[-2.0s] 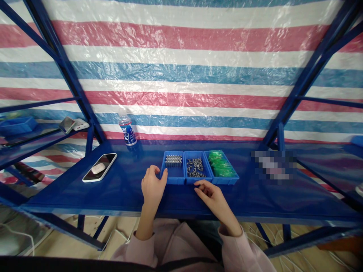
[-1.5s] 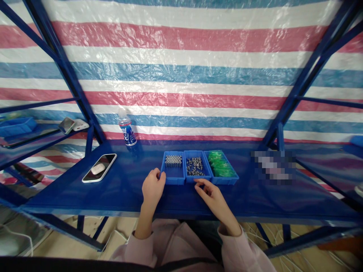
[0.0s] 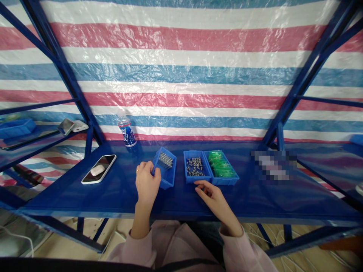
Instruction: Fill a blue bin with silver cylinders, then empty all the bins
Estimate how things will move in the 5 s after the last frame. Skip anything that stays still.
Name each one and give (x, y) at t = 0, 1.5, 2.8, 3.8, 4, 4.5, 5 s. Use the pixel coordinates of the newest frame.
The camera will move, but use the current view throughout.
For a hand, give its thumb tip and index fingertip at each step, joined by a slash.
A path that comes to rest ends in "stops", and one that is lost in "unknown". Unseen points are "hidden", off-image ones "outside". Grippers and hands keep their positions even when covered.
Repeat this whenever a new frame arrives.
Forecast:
blue plastic bin: (164, 168) (169, 165) (169, 166) (172, 166) (171, 167) (163, 166) (158, 165)
bunch of silver cylinders: (166, 159) (174, 167) hidden (182, 162) (181, 163) (176, 168) (174, 170)
left hand: (154, 169)/(152, 175) (175, 173)/(157, 158) (175, 173)/(161, 165) (177, 176)/(164, 164) (177, 175)/(163, 164) (167, 174)/(155, 163) (162, 173)/(150, 163)
right hand: (196, 188)/(194, 184) (189, 187)/(186, 180) (179, 176)/(178, 169) (180, 169)/(173, 166) (179, 171)/(176, 165) (173, 179)/(177, 166) (171, 183)/(173, 168)

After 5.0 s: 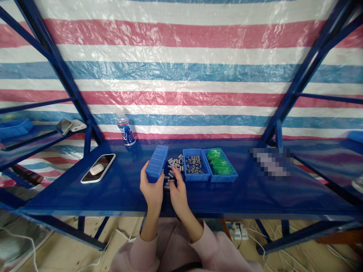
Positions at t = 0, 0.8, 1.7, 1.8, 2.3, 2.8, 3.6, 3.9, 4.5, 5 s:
blue plastic bin: (157, 163) (151, 162) (141, 164) (140, 165) (144, 165) (146, 165) (144, 168) (145, 168) (142, 168) (142, 168)
blue plastic bin: (196, 165) (196, 165) (196, 165) (196, 165) (195, 164) (189, 164) (190, 169) (187, 168) stops
bunch of silver cylinders: (173, 168) (169, 171) (168, 171) (168, 171) (168, 171) (168, 171) (168, 171) (168, 171) (166, 169) (166, 168)
bunch of small metal parts: (194, 165) (194, 165) (194, 165) (194, 165) (193, 163) (188, 162) (189, 169) (186, 167) stops
left hand: (161, 171)/(149, 162) (155, 170)/(143, 161) (136, 167)/(129, 166) (135, 169)/(129, 168) (135, 170)/(130, 169) (136, 171)/(134, 169) (133, 174)/(132, 172) (134, 175)/(133, 172) (173, 193)/(173, 197) (171, 188)/(173, 189)
right hand: (170, 181)/(172, 167) (170, 181)/(171, 167) (189, 174)/(188, 164) (199, 170)/(198, 161) (190, 174)/(190, 176) (181, 174)/(182, 174) (185, 183)/(185, 183) (182, 182)/(182, 182) (181, 177)/(181, 177) (182, 179)/(182, 178)

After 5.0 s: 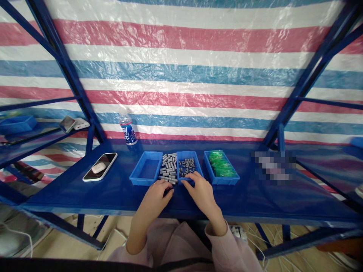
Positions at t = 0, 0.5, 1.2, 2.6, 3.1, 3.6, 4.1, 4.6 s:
blue plastic bin: (189, 167) (187, 167) (189, 169) (186, 169) (185, 168) (187, 169) (196, 168) (196, 167)
bunch of small metal parts: (187, 166) (186, 167) (187, 169) (185, 168) (184, 167) (185, 170) (196, 169) (195, 168)
left hand: (173, 189)/(175, 190) (173, 189)/(175, 189) (169, 186)/(173, 186) (166, 187)/(168, 179) (175, 186)/(181, 176) (185, 183)/(181, 187) (196, 185)/(191, 190) (199, 184)/(186, 166)
right hand: (183, 180)/(184, 179) (180, 181)/(182, 180) (184, 185)/(185, 184) (178, 184)/(179, 183) (182, 184)/(179, 180) (198, 184)/(204, 174) (200, 178)/(208, 170) (198, 178)/(208, 170)

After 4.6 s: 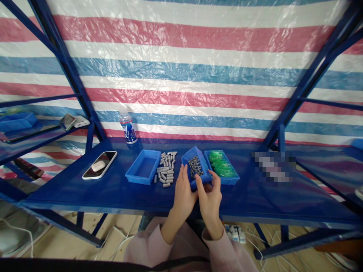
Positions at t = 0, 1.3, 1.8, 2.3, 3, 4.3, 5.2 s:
blue plastic bin: (196, 166) (193, 164) (190, 163) (189, 163) (191, 163) (198, 160) (187, 160)
bunch of small metal parts: (195, 167) (186, 166) (183, 164) (180, 162) (178, 163) (182, 163) hidden
right hand: (198, 178)/(208, 170) (190, 180)/(200, 169) (186, 178)/(197, 165) (186, 178)/(196, 164) (189, 178)/(197, 164) (195, 177)/(206, 167) (195, 178)/(194, 170)

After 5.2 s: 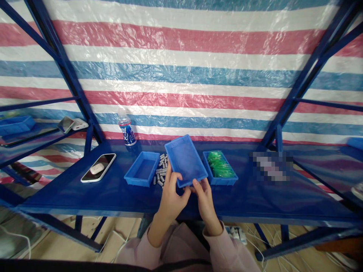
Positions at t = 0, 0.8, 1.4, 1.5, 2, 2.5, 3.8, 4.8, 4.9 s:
blue plastic bin: (185, 161) (142, 161) stops
left hand: (183, 185)/(183, 182) (137, 168)/(131, 169) (127, 163)/(127, 160) (127, 164)/(128, 162) (129, 165)/(130, 164) (153, 178)/(153, 186) (173, 187)/(172, 192) (217, 197)/(214, 174) (220, 198)/(214, 176)
right hand: (193, 179)/(192, 171) (182, 183)/(179, 181) (179, 187)/(177, 192) (177, 188)/(176, 193) (176, 186)/(175, 190) (184, 179)/(183, 189) (188, 170)/(187, 165) (223, 176)/(227, 167) (223, 176)/(229, 167)

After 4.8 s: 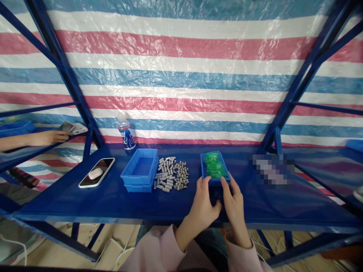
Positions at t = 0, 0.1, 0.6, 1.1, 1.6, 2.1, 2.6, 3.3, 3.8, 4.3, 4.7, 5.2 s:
blue plastic bin: (215, 168) (216, 168) (212, 167) (213, 167) (211, 168) (215, 167) (224, 166) (236, 170) (239, 170) (241, 171) (243, 172) (244, 172)
bunch of green plastic bags: (214, 165) (215, 165) (203, 166) (202, 165) (200, 166) (200, 168) (204, 172) (205, 173) stops
left hand: (217, 202)/(213, 178) (220, 203)/(214, 180) (213, 199)/(208, 183) (211, 197)/(201, 175) (211, 197)/(200, 174) (210, 198)/(200, 173) (211, 199)/(204, 175) (216, 200)/(218, 202) (223, 215)/(218, 203) (201, 200)/(207, 185) (202, 200)/(207, 187) (206, 201)/(207, 181)
right hand: (222, 181)/(226, 171) (222, 180)/(228, 171) (211, 180)/(226, 168) (207, 181)/(214, 174) (209, 181)/(219, 169) (212, 181)/(222, 168) (218, 179)/(233, 170) (239, 180)/(244, 181) (244, 181)/(247, 183) (247, 182)/(249, 182) (250, 184)/(250, 181) (252, 185)/(254, 185)

